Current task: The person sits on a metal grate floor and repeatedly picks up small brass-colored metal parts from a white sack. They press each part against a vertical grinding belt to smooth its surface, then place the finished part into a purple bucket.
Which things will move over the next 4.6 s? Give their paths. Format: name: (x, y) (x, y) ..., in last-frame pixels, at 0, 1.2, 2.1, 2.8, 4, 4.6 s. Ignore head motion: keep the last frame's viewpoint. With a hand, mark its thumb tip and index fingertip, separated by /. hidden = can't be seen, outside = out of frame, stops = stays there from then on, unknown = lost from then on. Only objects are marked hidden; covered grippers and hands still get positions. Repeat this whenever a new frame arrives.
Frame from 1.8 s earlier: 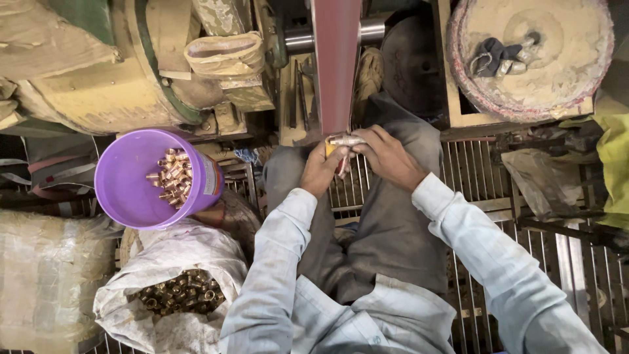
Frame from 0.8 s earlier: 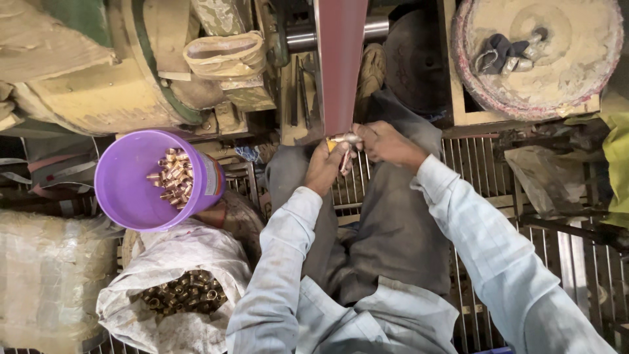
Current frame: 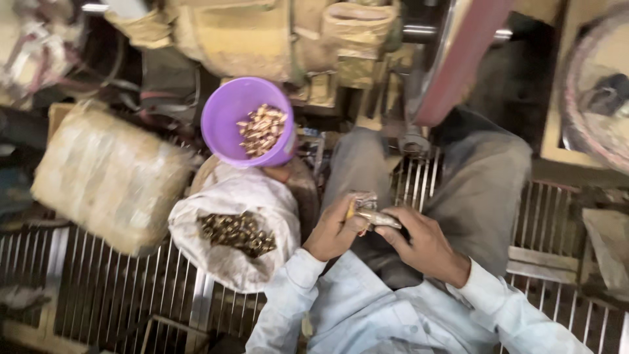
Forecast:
gray cylindrical part holder: (381, 219) (359, 227) (365, 215) (369, 214) (348, 233) (408, 228)
small brass fitting: hidden hidden hidden hidden (325, 231) (378, 221)
left hand: (365, 215)/(371, 198) (194, 134)/(190, 129) (281, 210)/(273, 212) (291, 215)/(283, 213) (327, 241)/(324, 225) (375, 229)/(379, 214)
right hand: (381, 233)/(385, 215) (362, 238)/(360, 224) (368, 222)/(367, 211) (364, 217)/(364, 204) (355, 245)/(351, 219) (406, 239)/(411, 216)

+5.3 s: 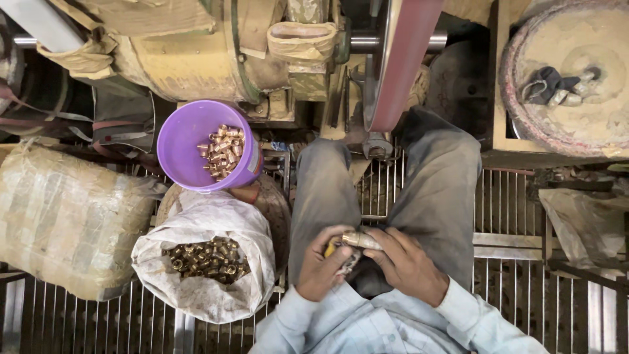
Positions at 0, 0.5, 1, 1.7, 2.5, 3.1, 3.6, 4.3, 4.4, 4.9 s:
gray cylindrical part holder: (368, 242) (369, 236) (376, 214) (385, 209) (396, 202) (402, 166) (404, 133) (404, 134) (402, 136) (403, 161)
small brass fitting: (349, 238) (359, 231) hidden hidden (380, 199) (385, 164) (388, 133) (389, 133) (388, 134) (387, 159)
left hand: (347, 249)/(351, 234) (347, 223)/(351, 216) (362, 199)/(366, 203) (372, 182)/(370, 182) (383, 209)/(380, 186) (381, 173)/(387, 160) (387, 139)/(394, 138) (386, 139)/(394, 138) (387, 139)/(394, 139) (387, 169)/(393, 152)
right hand: (370, 254)/(370, 230) (375, 249)/(378, 229) (374, 224)/(384, 213) (382, 188)/(384, 204) (400, 210)/(396, 196) (405, 171)/(404, 157) (408, 137)/(407, 128) (405, 135)/(404, 133) (404, 135)/(403, 134) (409, 172)/(412, 153)

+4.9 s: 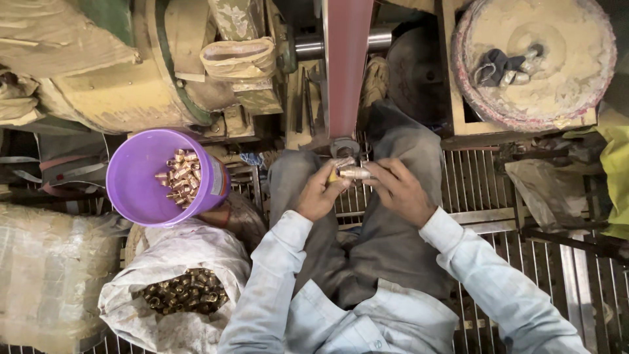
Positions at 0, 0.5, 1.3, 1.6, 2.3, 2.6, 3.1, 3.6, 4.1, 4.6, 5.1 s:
gray cylindrical part holder: (360, 173) (364, 184) (361, 139) (361, 139) (359, 139) (360, 141) (359, 137) (359, 136) (356, 138) (361, 144) (365, 171)
small brass fitting: (345, 172) (349, 183) (346, 140) (347, 139) (345, 140) (345, 141) (344, 137) (346, 137) (344, 138) (345, 143) (346, 170)
left hand: (348, 182)/(351, 163) (351, 193)/(346, 167) (346, 146)/(353, 144) (346, 145)/(355, 141) (346, 147)/(354, 142) (346, 145)/(355, 143) (345, 145)/(354, 142) (347, 144)/(355, 139) (348, 142)/(356, 141) (349, 149)/(355, 147) (349, 180)/(351, 161)
right hand: (368, 183)/(367, 165) (375, 174)/(371, 190) (362, 141)/(361, 137) (361, 140)/(362, 140) (362, 140)/(361, 136) (361, 141)/(359, 141) (364, 140)/(360, 131) (363, 133)/(362, 134) (362, 127)/(362, 144) (363, 132)/(368, 147) (367, 177)/(369, 158)

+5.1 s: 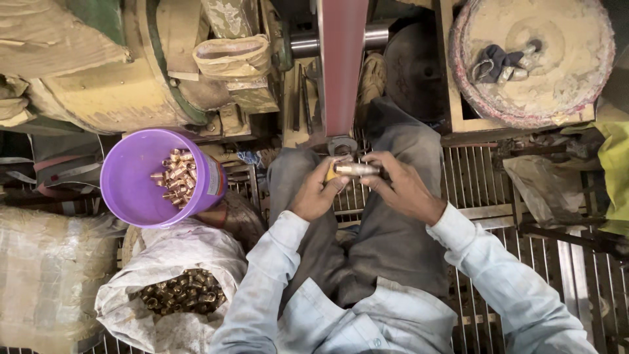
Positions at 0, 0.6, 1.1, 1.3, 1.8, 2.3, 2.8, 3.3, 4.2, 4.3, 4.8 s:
gray cylindrical part holder: (363, 170) (356, 142) (355, 135) stops
small brass fitting: (343, 169) (340, 142) (341, 136) (341, 136) (341, 138) (338, 136) (339, 136) (339, 140) (338, 136) stops
left hand: (347, 179)/(348, 160) (344, 151)/(348, 144) (343, 144)/(349, 141) (344, 143)/(349, 140) (344, 144)/(352, 140) (341, 144)/(349, 141) (343, 143)/(350, 141) (345, 149)/(349, 138) (342, 142)/(349, 138) stops
right hand: (364, 176)/(366, 157) (362, 148)/(356, 134) (362, 134)/(358, 130) (360, 132)/(361, 133) (359, 126)/(361, 142) (360, 141)/(355, 129) (357, 131)/(364, 144) (361, 127)/(365, 144) (358, 131)/(361, 138) (357, 124)/(360, 143) (358, 140)/(357, 128)

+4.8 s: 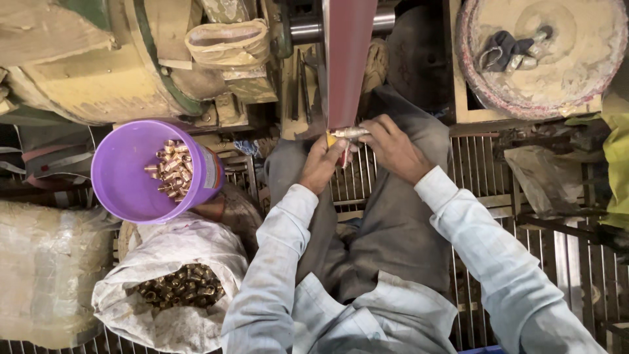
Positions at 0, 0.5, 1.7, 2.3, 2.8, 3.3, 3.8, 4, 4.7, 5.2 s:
gray cylindrical part holder: (357, 133) (354, 135) (285, 267) (303, 260) (313, 251) (309, 240) (314, 224) (307, 224) (334, 227) (342, 242)
small brass fitting: (340, 133) (338, 136) (256, 268) hidden hidden hidden hidden hidden hidden hidden
small brass fitting: hidden hidden hidden hidden hidden hidden hidden hidden (295, 260) (319, 247)
left hand: (343, 140)/(352, 137) (344, 141)/(351, 137) (259, 283)/(257, 268) (105, 215)/(83, 206) (165, 294)/(157, 294) (209, 255)/(207, 251) (185, 276)/(171, 276) (200, 280)/(174, 281) (305, 277)/(302, 257) (319, 270)/(318, 252)
right hand: (364, 137)/(362, 125) (362, 125)/(369, 147) (282, 276)/(298, 281) (306, 272)/(309, 254) (320, 255)/(306, 258) (294, 239)/(287, 236) (297, 226)/(292, 216) (302, 232)/(296, 217) (329, 221)/(325, 208) (337, 243)/(334, 234)

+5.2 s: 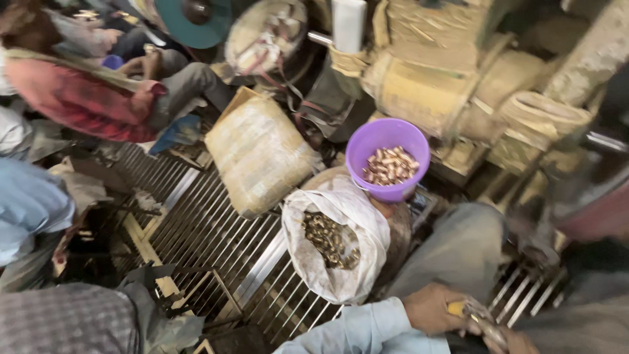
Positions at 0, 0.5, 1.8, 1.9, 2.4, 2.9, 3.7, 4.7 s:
gray cylindrical part holder: (494, 334) (481, 340) (512, 327) (513, 330) (557, 344) (564, 330) (611, 266) (606, 261)
small brass fitting: (476, 316) (474, 329) (499, 313) (500, 314) (535, 326) (547, 313) (585, 254) (581, 250)
left hand: (477, 331)/(482, 317) (462, 326)/(486, 320) (481, 310)/(504, 305) (488, 311)/(504, 305) (499, 297)/(500, 296) (543, 322)/(554, 309) (580, 262)/(588, 266) (578, 257)/(584, 262)
right hand: (488, 330)/(491, 320) (497, 336)/(484, 352) (505, 329)/(505, 323) (506, 326)/(500, 321) (556, 352)/(558, 337) (570, 337)/(561, 326) (616, 273)/(615, 265) (611, 265)/(609, 261)

